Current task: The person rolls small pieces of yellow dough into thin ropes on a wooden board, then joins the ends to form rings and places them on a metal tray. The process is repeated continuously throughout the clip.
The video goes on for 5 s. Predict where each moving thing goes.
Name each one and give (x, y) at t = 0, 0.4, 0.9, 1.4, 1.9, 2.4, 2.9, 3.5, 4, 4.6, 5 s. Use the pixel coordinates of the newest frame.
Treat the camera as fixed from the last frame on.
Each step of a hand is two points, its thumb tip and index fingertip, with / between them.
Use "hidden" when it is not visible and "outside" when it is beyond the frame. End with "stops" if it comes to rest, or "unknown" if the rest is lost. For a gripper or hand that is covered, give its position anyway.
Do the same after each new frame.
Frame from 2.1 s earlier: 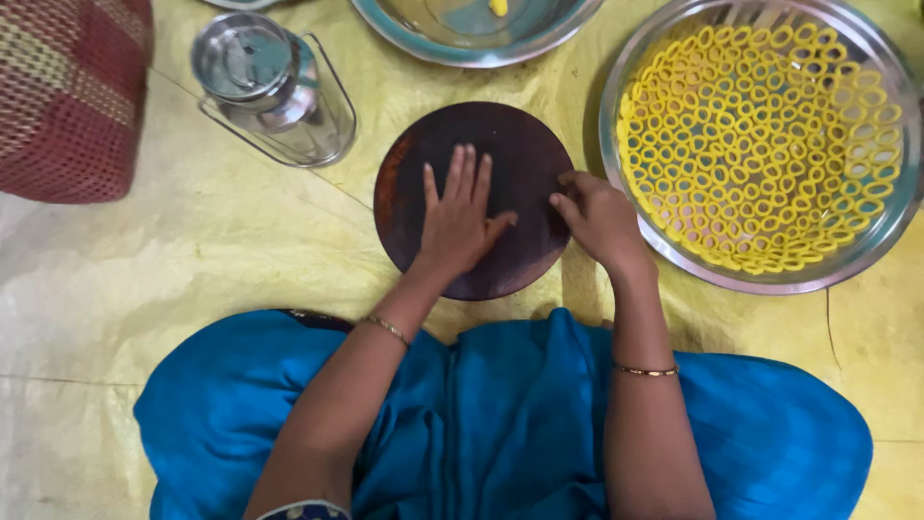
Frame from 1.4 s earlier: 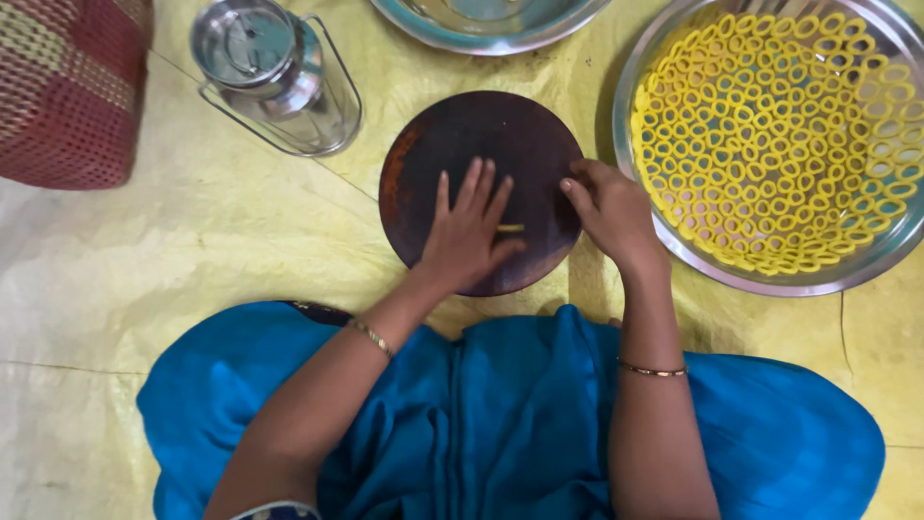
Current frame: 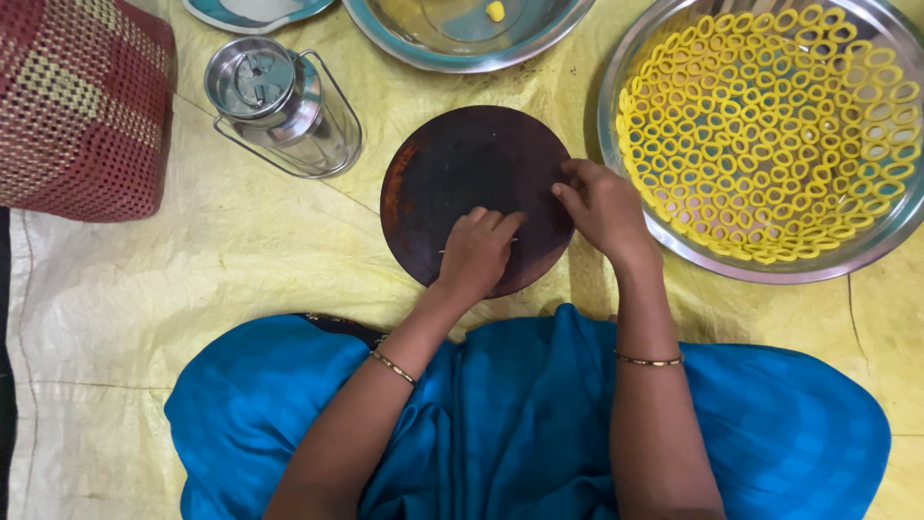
yellow dough piece (rope / ring): (478, 246) (477, 249) (490, 241) (493, 248) (487, 262) (466, 221) (471, 253) hidden hidden (478, 252) (478, 208)
left hand: (508, 243)/(521, 220) (515, 249)/(516, 240) (494, 232)/(496, 225) (503, 277)/(498, 243) (504, 267)/(482, 222) (548, 189)/(526, 126) (551, 283)/(544, 210) (515, 233)/(484, 171) (519, 213)/(499, 149) (539, 327)/(511, 253) (543, 227)/(506, 166)

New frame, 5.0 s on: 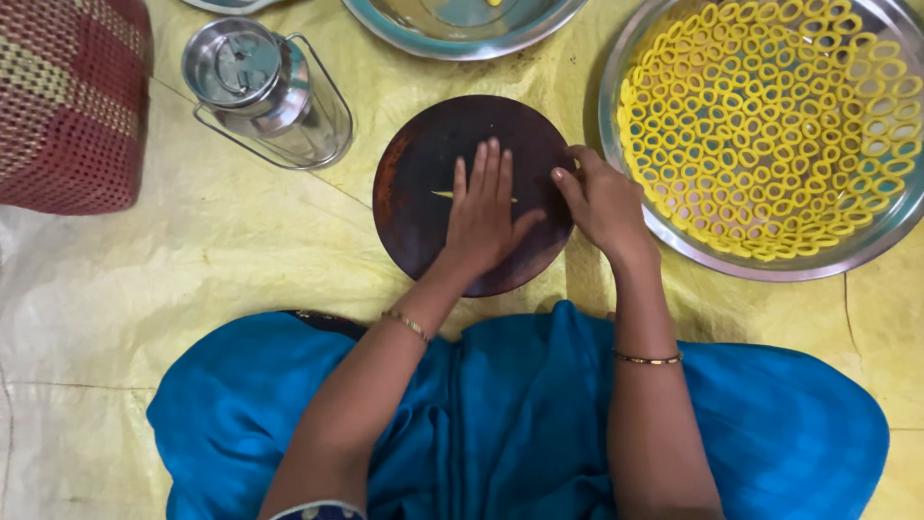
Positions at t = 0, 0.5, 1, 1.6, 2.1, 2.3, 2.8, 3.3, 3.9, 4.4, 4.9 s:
yellow dough piece (rope / ring): (474, 196) (475, 227) (470, 234) (459, 200) (484, 243) (496, 227) (479, 209) (474, 239) (485, 237) stops
left hand: (540, 216)/(503, 153) (538, 287)/(508, 216) (558, 253)/(545, 186) (564, 183)/(549, 117) (508, 257)/(479, 188) (502, 220)/(478, 153) (501, 182)/(478, 112) (431, 250)/(423, 220) (445, 257)/(425, 227) (452, 259)/(440, 233) (463, 291)/(431, 239)
right hand: (556, 173)/(569, 153) (562, 171)/(576, 150) (561, 174)/(576, 149) (560, 165)/(575, 135) (562, 169)/(578, 145) (560, 169)/(575, 147) (562, 164)/(575, 143) (559, 176)/(572, 155) (553, 193)/(567, 166) (563, 264)/(580, 234) (553, 356)/(571, 325)

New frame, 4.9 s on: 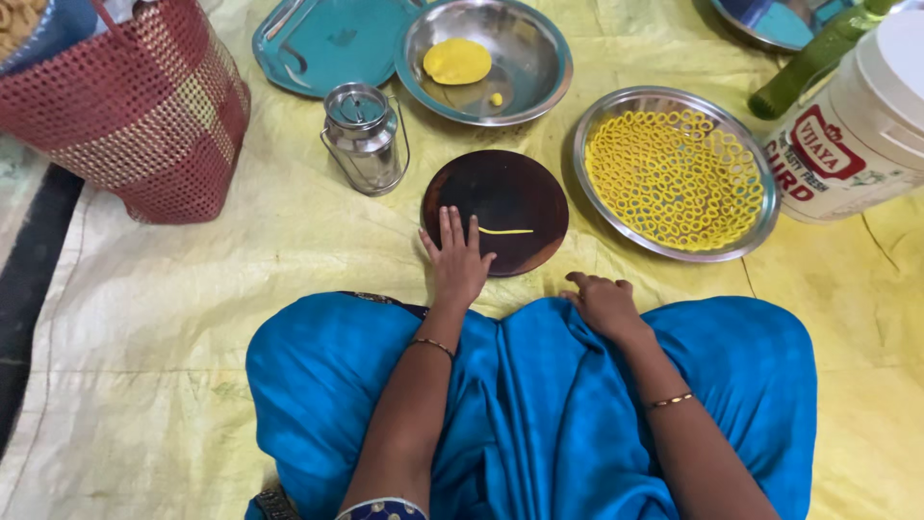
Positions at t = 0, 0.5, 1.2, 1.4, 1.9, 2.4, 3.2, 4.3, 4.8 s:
left hand: (493, 255)/(471, 217) (485, 250)/(457, 218) (486, 236)/(471, 207) (486, 226)/(475, 204) (494, 218)/(487, 199) (508, 213)/(505, 200) (589, 265)/(598, 254) (596, 268)/(601, 245) (575, 253)/(581, 235)
right hand: (561, 295)/(569, 278) (560, 320)/(563, 315) (573, 302)/(581, 288) (592, 302)/(594, 287) (656, 243)/(657, 230) (657, 247)/(648, 246) (648, 287)/(646, 287) (688, 234)/(696, 231) (741, 235)/(726, 227)

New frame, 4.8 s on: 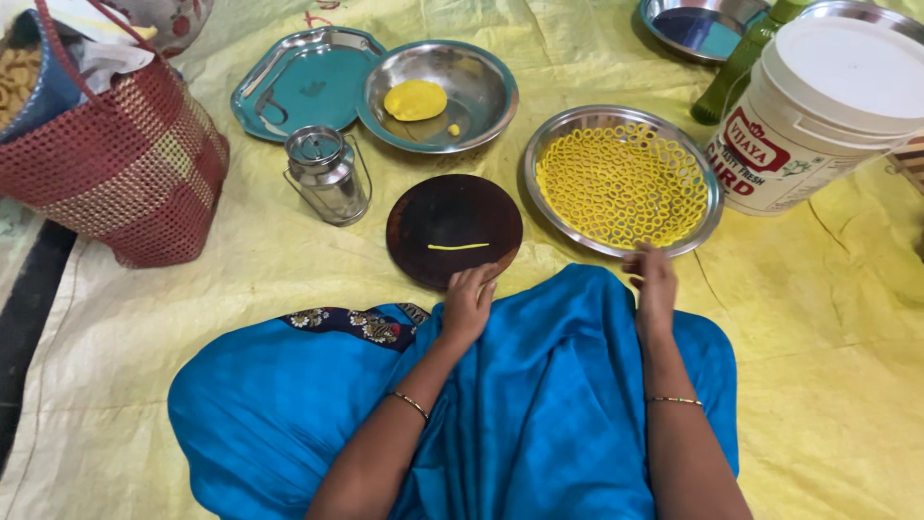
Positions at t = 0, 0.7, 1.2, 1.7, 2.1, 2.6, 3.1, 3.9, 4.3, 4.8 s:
yellow dough piece (rope / ring): (458, 247) (458, 247) (458, 247) (458, 247) (458, 247) (458, 247) (443, 240) (449, 237) (429, 232) (430, 236)
left hand: (493, 288)/(497, 271) (512, 274)/(508, 254) (526, 316)/(515, 333) (518, 325)/(488, 332) (468, 333)/(469, 331) (447, 303)/(426, 305) (455, 235)/(434, 203) (468, 245)/(446, 202) (483, 216)/(459, 186) (488, 225)/(468, 192)
right hand: (642, 258)/(630, 253) (610, 267)/(606, 263) (562, 283)/(574, 309) (555, 300)/(574, 316) (548, 314)/(570, 324) (537, 276)/(560, 281) (502, 218)/(510, 222) (493, 224)/(501, 228) stops

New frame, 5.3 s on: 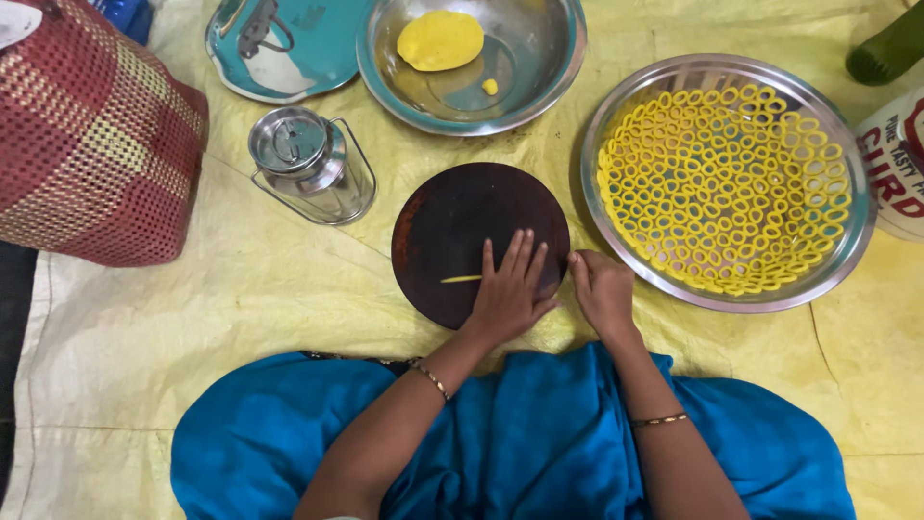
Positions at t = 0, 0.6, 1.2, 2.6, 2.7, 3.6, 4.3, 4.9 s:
yellow dough piece (rope / ring): (476, 277) (473, 245) (484, 277) (495, 278) (499, 277) (500, 285) (518, 285) (503, 293)
left hand: (561, 304)/(540, 245) (557, 227)/(541, 176) (464, 272)/(453, 244) (486, 276)/(488, 256) (490, 279)/(493, 257) (486, 277)/(489, 254) (483, 283)/(480, 266) (496, 286)/(502, 271)
right hand: (574, 256)/(575, 259) (570, 250)/(564, 254) (551, 275)/(553, 261) (504, 285)/(501, 268) (507, 282)/(505, 262) (506, 280)/(496, 269) (519, 278)/(516, 270) (509, 291)/(511, 258)

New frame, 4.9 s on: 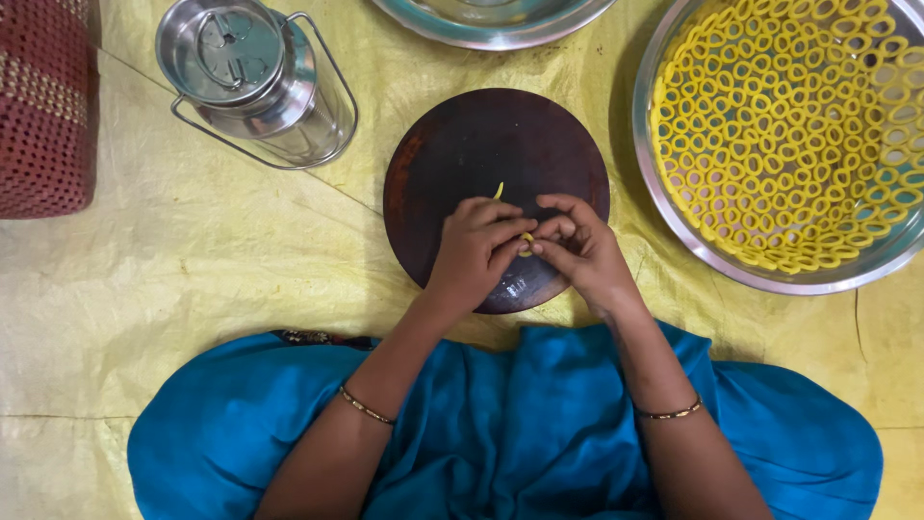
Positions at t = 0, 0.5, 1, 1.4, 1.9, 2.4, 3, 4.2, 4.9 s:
yellow dough piece (rope / ring): (525, 244) (522, 235) (507, 215) (504, 219) (496, 212) (498, 213) (494, 203) hidden (669, 111)
left hand: (524, 243)/(532, 223) (521, 239)/(519, 231) (493, 211)/(503, 214) (496, 218)/(498, 217) (486, 209)/(495, 210) (484, 208)/(492, 210) (482, 206)/(488, 202) (679, 187)/(671, 180) (676, 121)/(673, 110)
right hand: (536, 246)/(539, 203) (548, 229)/(550, 195) (553, 220)/(555, 197) (545, 223)/(545, 205) (542, 223)/(541, 207) (547, 221)/(541, 209) (541, 223)/(538, 211) outside/(917, 225) (917, 229)/(881, 214)

